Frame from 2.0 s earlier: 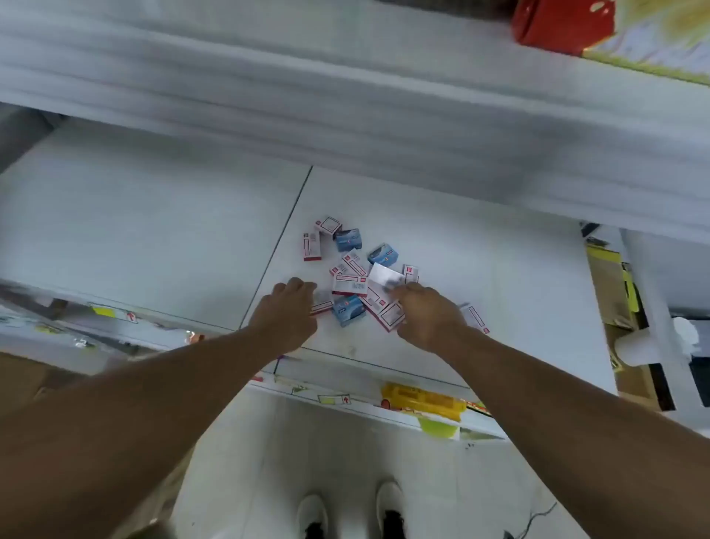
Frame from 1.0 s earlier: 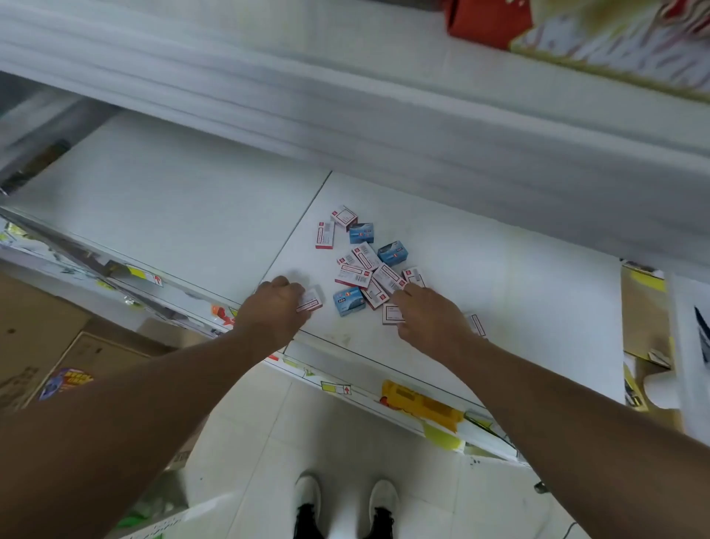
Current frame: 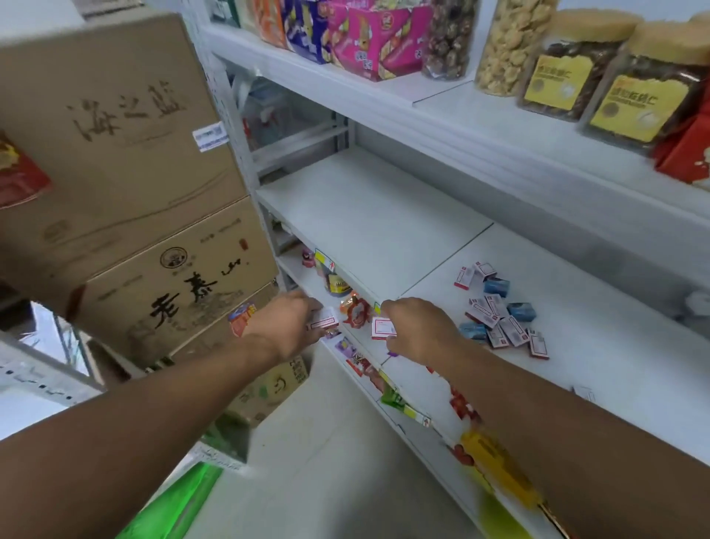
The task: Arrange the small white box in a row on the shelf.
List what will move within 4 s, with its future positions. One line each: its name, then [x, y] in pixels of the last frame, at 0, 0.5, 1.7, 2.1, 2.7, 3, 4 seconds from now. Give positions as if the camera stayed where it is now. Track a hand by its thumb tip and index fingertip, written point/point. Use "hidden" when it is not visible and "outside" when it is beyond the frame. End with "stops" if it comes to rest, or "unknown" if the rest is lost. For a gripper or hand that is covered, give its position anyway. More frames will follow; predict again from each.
small white and red box: [323, 319] [239, 342] [268, 272] [274, 267] [321, 241] [339, 242] [405, 244]
small white and red box: [383, 328] [318, 347] [327, 298] [327, 286] [359, 258] [371, 256] [384, 268]
left hand: [326, 329]/[321, 308] [251, 347]/[251, 327] [277, 283]/[283, 269] [282, 275]/[290, 265] [323, 255]/[328, 249] [339, 255]/[345, 246] [407, 254]/[414, 249]
right hand: [392, 337]/[386, 315] [328, 355]/[327, 332] [331, 307]/[335, 289] [332, 298]/[339, 286] [360, 269]/[367, 259] [374, 268]/[379, 260] [387, 277]/[393, 269]

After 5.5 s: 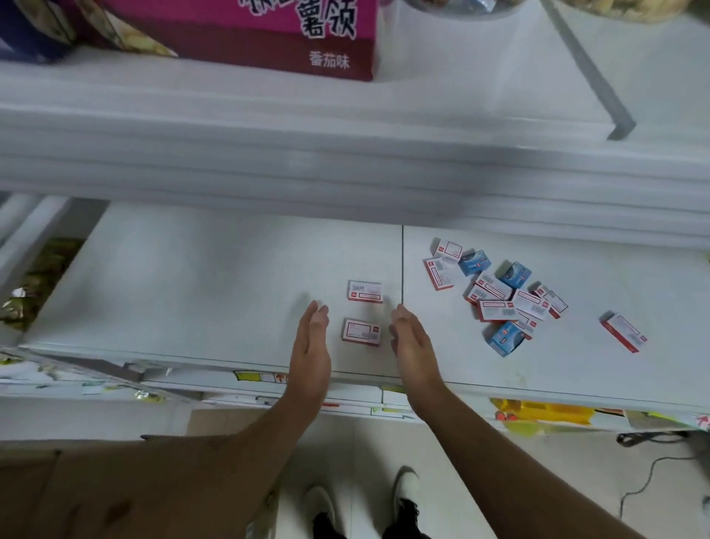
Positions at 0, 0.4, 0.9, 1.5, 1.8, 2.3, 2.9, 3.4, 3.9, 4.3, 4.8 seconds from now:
small white and red box: [365, 291] [365, 291] [364, 278] [362, 262] stops
small white and red box: [362, 331] [360, 320] [364, 296] [362, 279] stops
left hand: [320, 314]/[319, 303] [327, 307]/[331, 300] [331, 280]/[352, 285] [336, 260]/[349, 263] [341, 268]/[333, 261] [332, 280]/[329, 267] [385, 320]/[370, 305] [600, 416]/[569, 383] outside outside outside
right hand: [400, 310]/[387, 310] [385, 307]/[383, 298] [389, 279]/[373, 277] [385, 263]/[367, 265] [385, 271]/[377, 268] [392, 289]/[401, 282] [424, 321]/[431, 309] [630, 415]/[626, 392] outside outside outside

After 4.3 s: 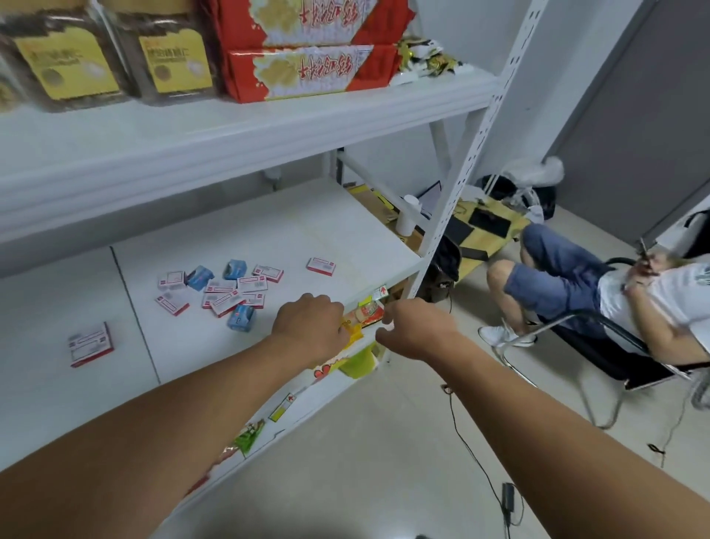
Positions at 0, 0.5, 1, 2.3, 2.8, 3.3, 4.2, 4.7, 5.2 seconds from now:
small white and red box: [267, 273] [267, 273] [267, 273] [267, 273] [267, 273] [280, 271] [288, 304] [257, 437] outside
small white and red box: [321, 266] [321, 266] [321, 266] [321, 266] [315, 268] [315, 272] [304, 273] [271, 362] [238, 532]
left hand: [348, 323]/[336, 317] [368, 309]/[353, 300] [380, 315]/[366, 316] [317, 289]/[302, 292] [296, 267]/[274, 266] [287, 270]/[267, 261] [304, 297]/[268, 289] [280, 424]/[225, 434] outside
right hand: [379, 329]/[388, 324] [400, 304]/[400, 295] [409, 297]/[404, 292] [353, 264]/[345, 262] [323, 265]/[322, 257] [326, 269]/[318, 259] [323, 270]/[306, 259] [302, 363]/[280, 354] outside/[251, 534]

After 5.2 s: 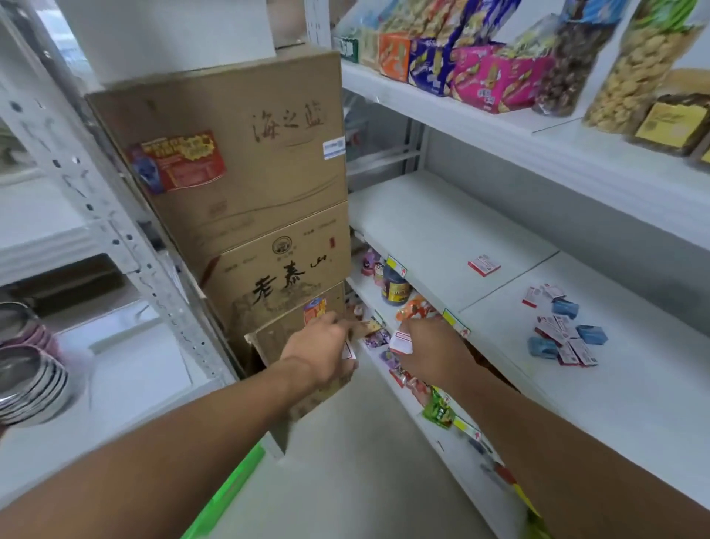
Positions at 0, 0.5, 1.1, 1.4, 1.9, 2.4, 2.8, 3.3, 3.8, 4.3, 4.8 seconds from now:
small white and red box: [348, 351] [308, 355] [322, 316] [319, 290] [345, 272] [375, 252] [393, 244] [429, 251] [454, 257] [465, 265] [468, 267]
small white and red box: [401, 341] [357, 335] [364, 304] [364, 290] [379, 268] [405, 252] [419, 247] [452, 262] [478, 279] [477, 286] [473, 287]
left hand: [355, 358]/[352, 321] [321, 365]/[307, 336] [329, 323]/[325, 299] [325, 299]/[327, 278] [350, 281]/[350, 266] [380, 258]/[378, 245] [398, 253]/[398, 243] [434, 261]/[440, 250] [457, 271]/[462, 258] [466, 274]/[469, 255] [476, 275]/[469, 262]
right hand: [399, 357]/[403, 340] [365, 352]/[356, 328] [367, 318]/[366, 303] [361, 298]/[370, 290] [378, 276]/[381, 261] [401, 263]/[407, 254] [417, 255]/[422, 247] [446, 270]/[456, 260] [472, 287]/[480, 279] [474, 292]/[480, 284] [468, 291]/[477, 283]

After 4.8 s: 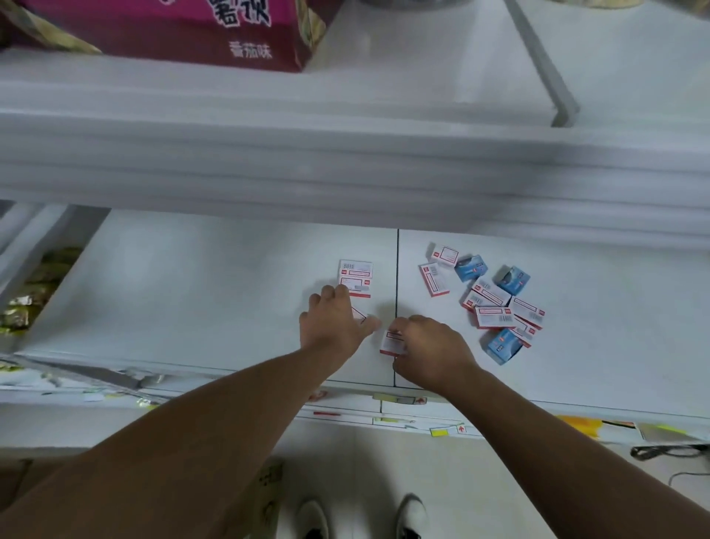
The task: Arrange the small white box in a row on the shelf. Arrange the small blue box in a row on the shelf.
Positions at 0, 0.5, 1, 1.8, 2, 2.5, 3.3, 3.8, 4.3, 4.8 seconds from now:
small white and red box: [356, 269] [356, 269] [356, 269] [356, 269] [356, 269] [356, 269] [356, 249] stops
small white and red box: [355, 287] [355, 287] [355, 287] [355, 287] [355, 287] [355, 287] [355, 263] stops
small white and red box: [358, 315] [346, 313] [346, 313] [346, 313] [347, 310] [350, 298] [355, 279] stops
small white and red box: [393, 342] [356, 345] [335, 352] [343, 343] [343, 332] [351, 316] [355, 297] [348, 297] stops
left hand: [375, 314]/[345, 295] [297, 319]/[283, 317] [307, 343]/[302, 339] [315, 331]/[318, 320] [312, 318]/[321, 307] [321, 299]/[333, 292] [324, 278]/[344, 276] [330, 302]/[324, 290] [364, 316]/[345, 292] [474, 337]/[462, 311]
right hand: [395, 358]/[389, 330] [360, 362]/[355, 328] [344, 364]/[338, 341] [360, 345]/[368, 327] [361, 329]/[362, 314] [367, 307]/[372, 297] [371, 279]/[358, 274] [376, 297]/[381, 293] [409, 317]/[412, 299] [495, 360]/[501, 331]

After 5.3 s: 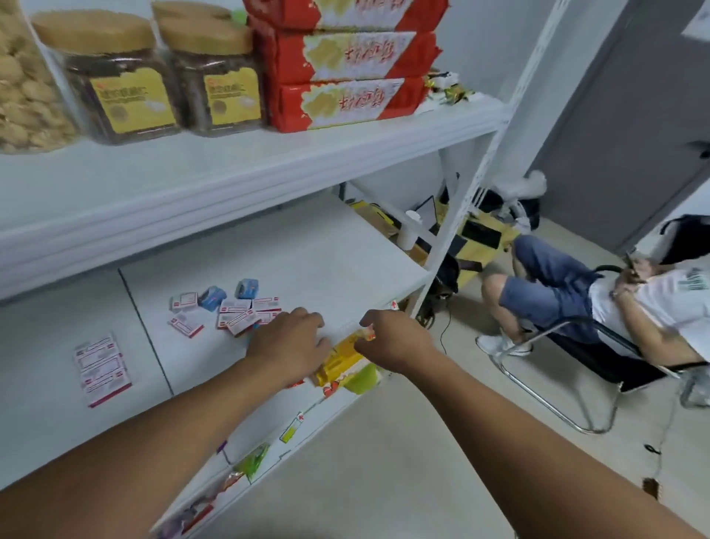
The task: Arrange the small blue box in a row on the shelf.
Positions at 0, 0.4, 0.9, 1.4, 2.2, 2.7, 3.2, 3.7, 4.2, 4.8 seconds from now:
left hand: [334, 333]/[326, 319] [428, 330]/[415, 319] [449, 323]/[429, 312] [386, 293]/[371, 286] [330, 302]/[311, 301] [335, 319]/[311, 321] [281, 330]/[262, 327] [250, 335]/[233, 311] [250, 333]/[236, 307] [249, 333]/[229, 318]
right hand: [355, 339]/[361, 321] [468, 337]/[468, 327] [485, 327]/[482, 317] [419, 291]/[414, 278] [355, 275]/[341, 266] [352, 288]/[334, 280] [320, 302]/[304, 294] [298, 304]/[282, 293] [277, 310]/[264, 303] [288, 308]/[276, 298]

